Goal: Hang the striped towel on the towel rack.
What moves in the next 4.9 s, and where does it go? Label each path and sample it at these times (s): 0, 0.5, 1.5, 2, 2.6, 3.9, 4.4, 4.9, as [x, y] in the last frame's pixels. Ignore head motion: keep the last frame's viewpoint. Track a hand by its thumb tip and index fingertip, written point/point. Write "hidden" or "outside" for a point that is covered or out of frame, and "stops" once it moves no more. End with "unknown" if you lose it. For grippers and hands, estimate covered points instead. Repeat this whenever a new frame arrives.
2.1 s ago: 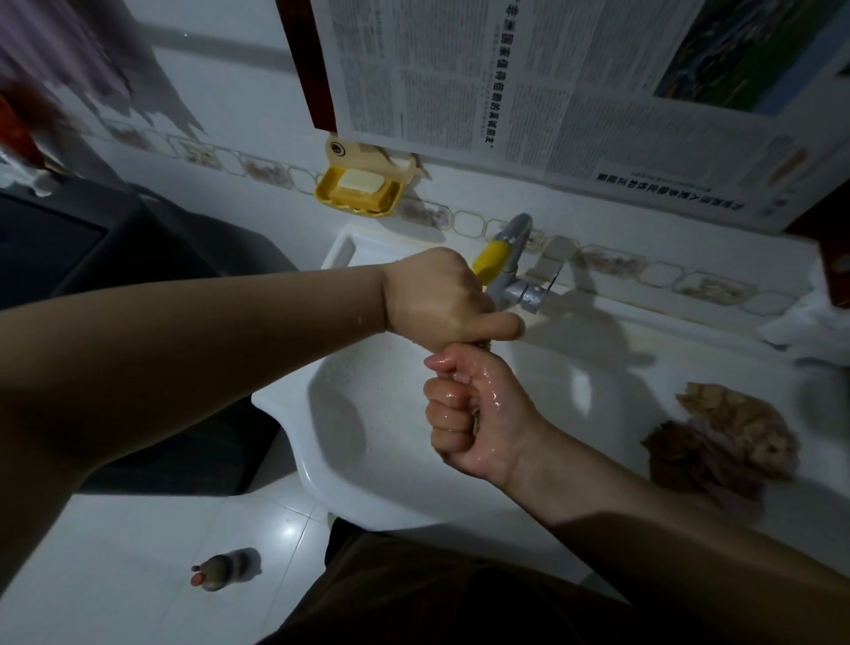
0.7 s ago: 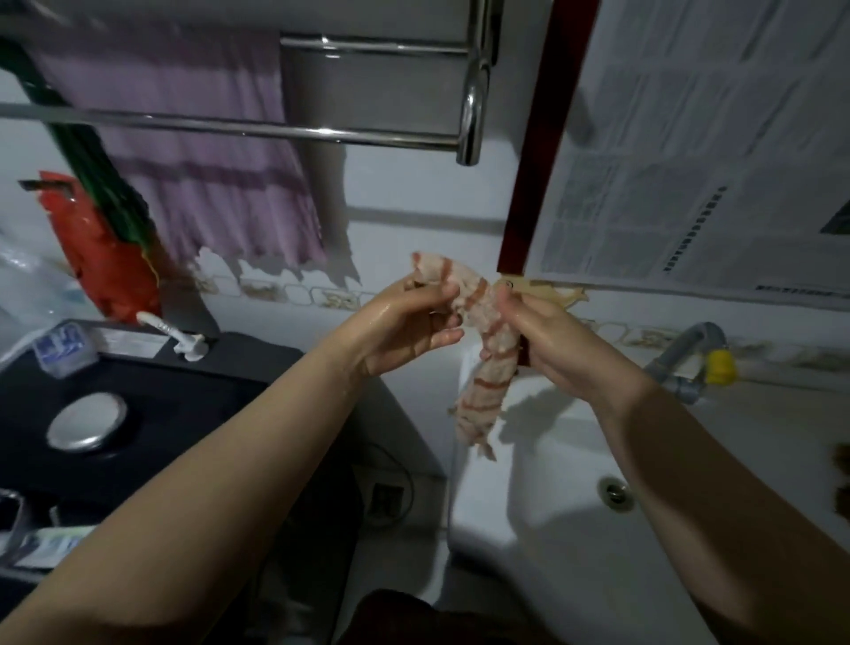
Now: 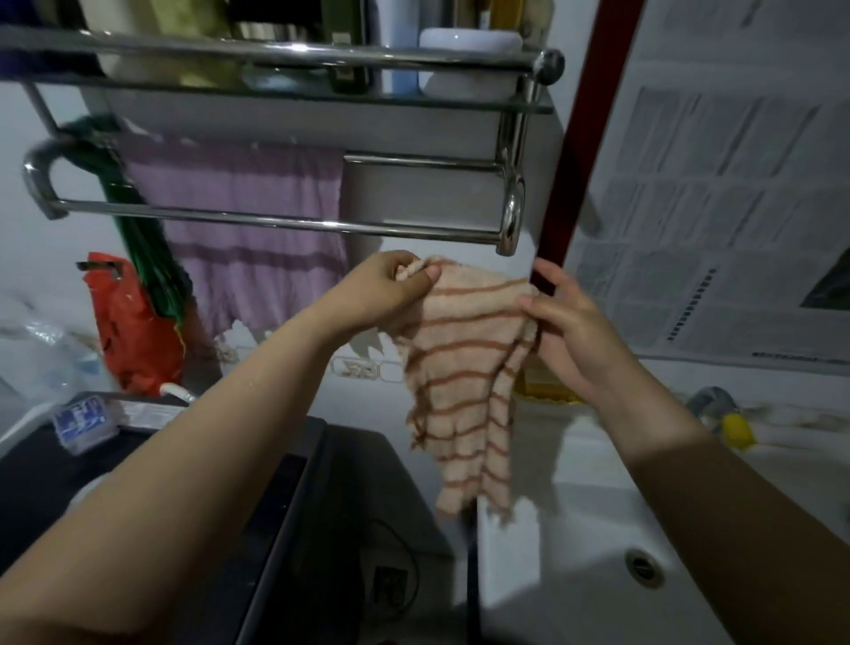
peach towel with red stripes: [465, 372] [439, 310] [407, 216] [405, 202] [399, 218] [406, 210] [402, 217] [426, 219]
left hand: [441, 266]/[430, 283] [368, 258]/[365, 256] [364, 190]/[360, 183] [383, 140]/[379, 133] [372, 138]/[371, 145] [325, 140]/[330, 132] [336, 168]/[338, 151] [536, 306]/[540, 302]
right hand: [514, 300]/[524, 267] [496, 261]/[501, 301] [478, 165]/[478, 175] [445, 170]/[452, 124] [421, 162]/[429, 160] [450, 189]/[458, 165] [444, 195]/[454, 165] [550, 304]/[538, 280]

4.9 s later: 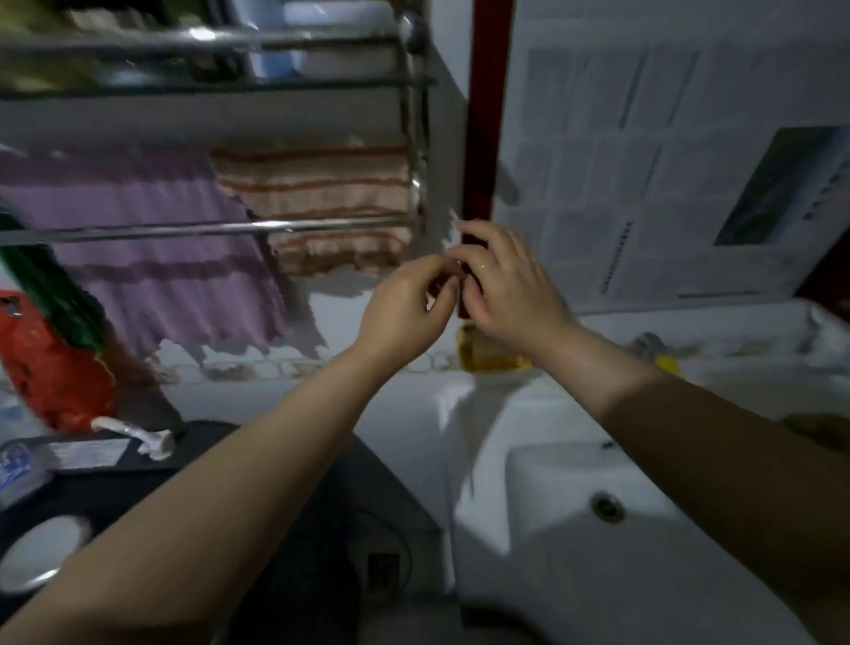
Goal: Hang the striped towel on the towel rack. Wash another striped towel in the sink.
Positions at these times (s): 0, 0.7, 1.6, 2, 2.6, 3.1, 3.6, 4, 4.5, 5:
beige towel with red stripes: [817, 430] [817, 430] [807, 415] [653, 469] [640, 441] [649, 440] [641, 471] [629, 484] [638, 498] [621, 486]
chrome faucet lever: hidden [661, 383] [661, 383] [661, 383] [645, 387] [647, 391] [667, 380] stops
left hand: [453, 281]/[457, 276] [728, 427]/[726, 418] [696, 445]/[702, 445] [684, 439]/[678, 446] [642, 409]/[650, 407] [647, 405]/[657, 401] [656, 421]/[678, 449] [641, 435]/[620, 443] [614, 430]/[631, 441] [615, 435]/[628, 459]
right hand: [468, 277]/[454, 254] [768, 423]/[762, 410] [799, 405]/[805, 411] [681, 395]/[687, 413] [645, 379]/[646, 380] [650, 374]/[646, 382] [635, 413]/[635, 419] [628, 417]/[627, 430] [610, 410]/[609, 435] [626, 413]/[617, 434]

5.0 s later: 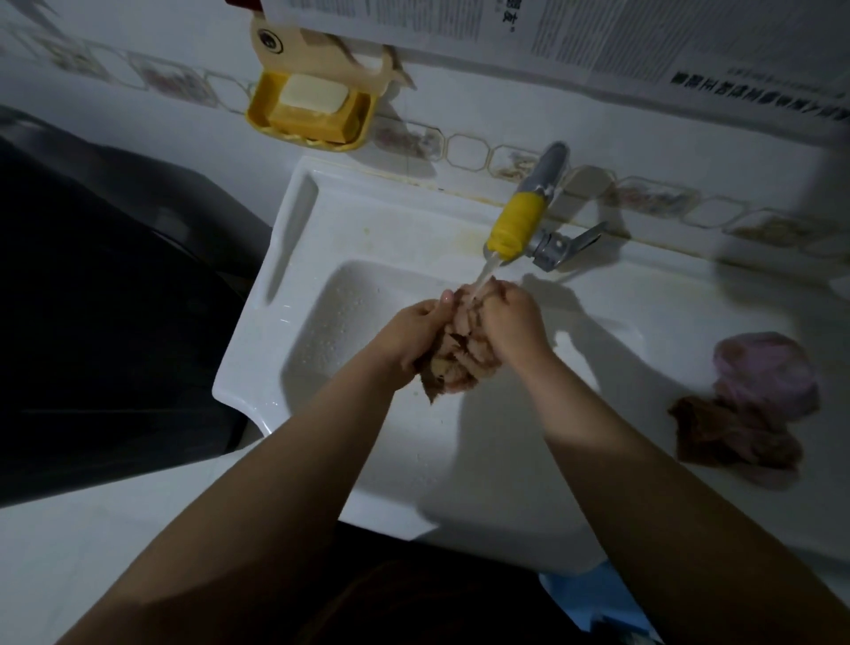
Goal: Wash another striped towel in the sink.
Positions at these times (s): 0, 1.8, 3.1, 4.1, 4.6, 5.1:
beige towel with red stripes: [461, 348] [448, 377] [461, 372] [487, 333] [470, 330] [473, 374]
left hand: [453, 294]/[464, 327] [456, 279]/[468, 305] [465, 300]/[451, 310] [467, 301]/[476, 331] [427, 257]/[443, 303] [462, 278]/[478, 293]
right hand: [489, 270]/[472, 292] [454, 268]/[451, 301] [443, 345]/[462, 358] [512, 239]/[496, 247] [473, 267]/[464, 292] [482, 259]/[469, 285]

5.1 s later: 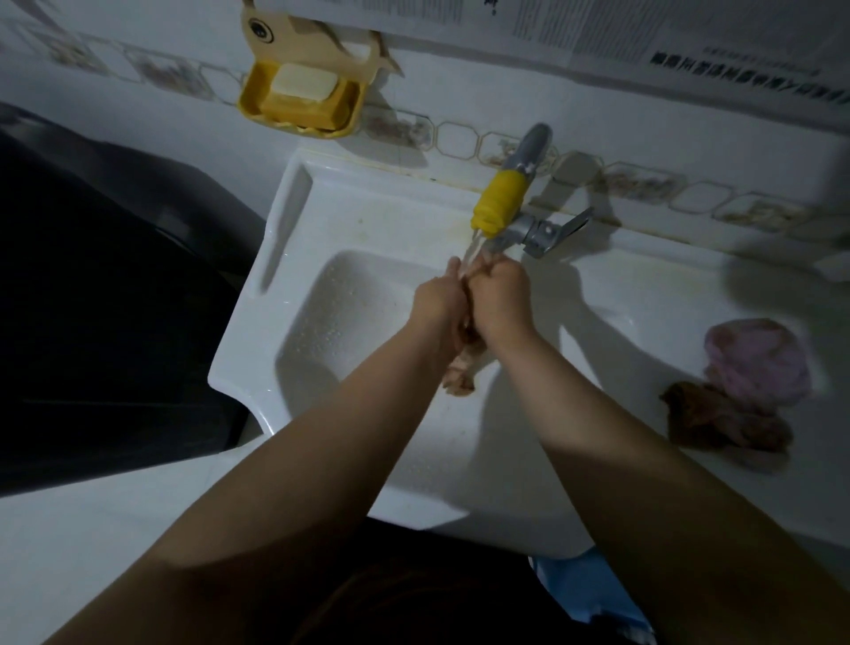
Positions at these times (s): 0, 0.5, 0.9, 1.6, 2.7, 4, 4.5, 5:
beige towel with red stripes: [464, 359] [488, 310] [472, 335] [470, 334] [455, 333] [447, 329] [459, 349] [445, 312]
left hand: [452, 265]/[469, 280] [432, 254]/[440, 284] [479, 252]/[491, 297] [456, 257]/[462, 292] [457, 252]/[458, 298] [423, 282]/[449, 296] [452, 269]/[463, 283] [398, 291]/[404, 294]
right hand: [471, 244]/[458, 270] [524, 233]/[497, 260] [494, 247]/[483, 268] [476, 244]/[464, 275] [474, 265]/[476, 263] [432, 280]/[435, 292] [456, 245]/[453, 258] [485, 295]/[507, 269]

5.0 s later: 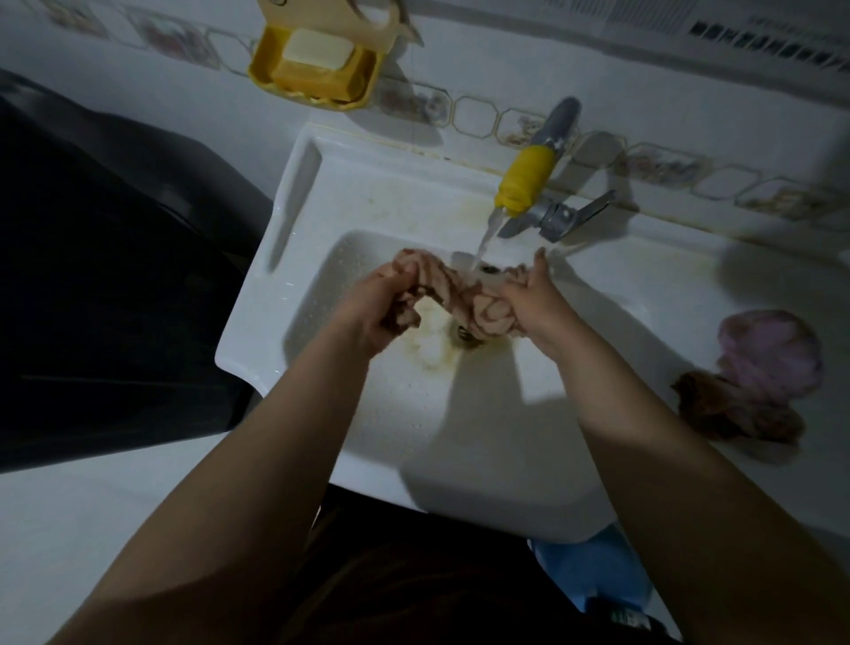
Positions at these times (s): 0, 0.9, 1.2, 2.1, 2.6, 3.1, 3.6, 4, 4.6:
beige towel with red stripes: [458, 295] [455, 274] [449, 285] [453, 335] [451, 306] [472, 317] [450, 320] [435, 314] [431, 278]
left hand: [411, 272]/[417, 276] [457, 281]/[480, 295] [444, 271]/[462, 315] [471, 274]/[477, 300] [412, 281]/[432, 310] [467, 250]/[486, 288] [441, 251]/[452, 276] [474, 261]/[463, 275] [417, 289]/[410, 291]
right hand: [500, 279]/[522, 253] [459, 240]/[450, 238] [465, 218]/[451, 246] [523, 290]/[495, 316] [464, 263]/[449, 283] [460, 241]/[456, 272] [485, 295]/[490, 275] [444, 309]/[441, 286] [498, 247]/[498, 243]

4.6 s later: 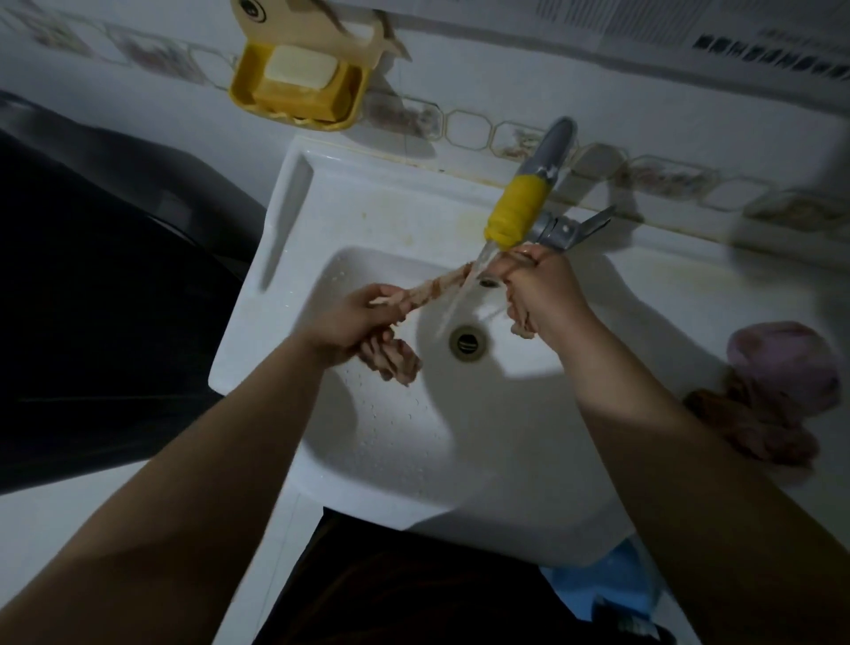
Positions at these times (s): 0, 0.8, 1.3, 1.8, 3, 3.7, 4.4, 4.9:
beige towel with red stripes: [425, 299] [457, 313] [443, 348] [461, 295] [450, 299] [466, 300] [466, 331] [446, 304]
left hand: [411, 310]/[404, 311] [428, 276]/[406, 261] [446, 286]/[463, 300] [441, 276]/[453, 313] [434, 280]/[444, 313] [442, 277]/[464, 300] [459, 307]/[468, 322] [438, 288]/[442, 291]
right hand: [494, 267]/[493, 263] [454, 322]/[452, 304] [427, 278]/[409, 270] [473, 243]/[470, 264] [471, 251]/[466, 269] [476, 257]/[465, 277] unknown

